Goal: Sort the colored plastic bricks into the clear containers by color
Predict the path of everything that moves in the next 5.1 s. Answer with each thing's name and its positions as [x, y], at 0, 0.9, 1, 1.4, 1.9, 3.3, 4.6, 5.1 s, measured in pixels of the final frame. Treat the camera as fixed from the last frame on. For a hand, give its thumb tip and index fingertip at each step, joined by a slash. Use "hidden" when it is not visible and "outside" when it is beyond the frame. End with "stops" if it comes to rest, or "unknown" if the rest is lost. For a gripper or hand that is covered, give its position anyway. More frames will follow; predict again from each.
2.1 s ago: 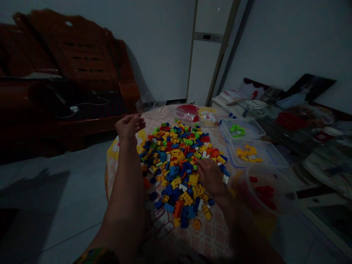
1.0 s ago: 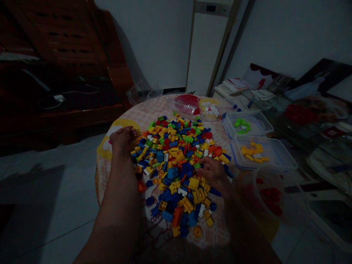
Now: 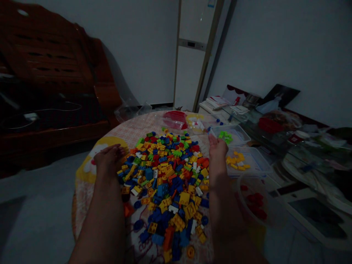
right hand: [214, 137]/[215, 136] [186, 191]/[179, 183] [191, 186]/[186, 178] [189, 180]/[182, 175] [177, 176]/[173, 165] [200, 128]/[203, 127] [205, 177]/[203, 174] [197, 162]/[196, 158]

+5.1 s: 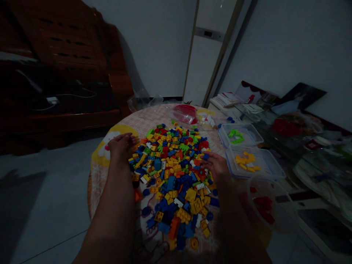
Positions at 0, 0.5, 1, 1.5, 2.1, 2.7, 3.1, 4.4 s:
small blue brick: [206, 156] [213, 133] hidden hidden hidden hidden hidden hidden
right hand: [206, 157]/[205, 153] [215, 129]/[217, 130] [208, 139]/[208, 137] [192, 179]/[188, 175] [194, 177]/[190, 170] [203, 165]/[200, 162] [193, 171]/[196, 175] [205, 161]/[202, 157]

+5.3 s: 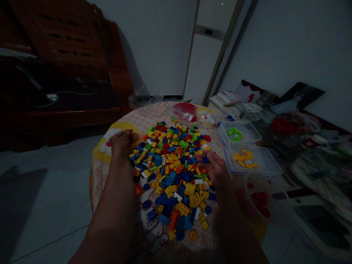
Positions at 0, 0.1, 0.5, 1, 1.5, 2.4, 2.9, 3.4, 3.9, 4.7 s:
small blue brick: [206, 160] [205, 159] [210, 147] hidden hidden hidden hidden hidden hidden hidden
small blue brick: hidden hidden hidden hidden hidden [207, 147] [212, 126] hidden hidden hidden
right hand: [207, 153]/[204, 153] [207, 154]/[205, 155] [210, 142]/[209, 143] unknown

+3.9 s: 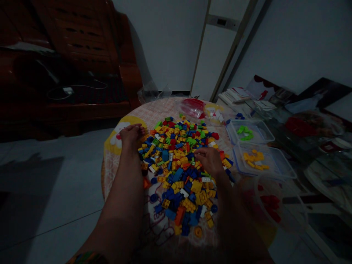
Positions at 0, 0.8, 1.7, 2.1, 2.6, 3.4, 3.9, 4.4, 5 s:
small blue brick: hidden [197, 150] [232, 109] hidden hidden hidden hidden hidden hidden
right hand: [195, 156]/[192, 155] [198, 148]/[199, 152] [231, 110]/[235, 109] [215, 125]/[213, 124] [193, 157]/[190, 156] [199, 149]/[196, 147] [227, 116]/[231, 114] [199, 144]/[198, 144] [190, 167]/[187, 167]

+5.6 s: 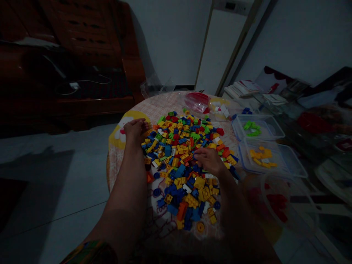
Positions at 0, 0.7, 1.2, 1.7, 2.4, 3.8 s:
small blue brick: hidden [205, 142] [238, 105] hidden hidden hidden
right hand: [193, 156]/[192, 157] [207, 143]/[207, 139] [236, 103]/[240, 104] [218, 131]/[218, 127] [197, 171]/[193, 166] [209, 150]/[205, 144]

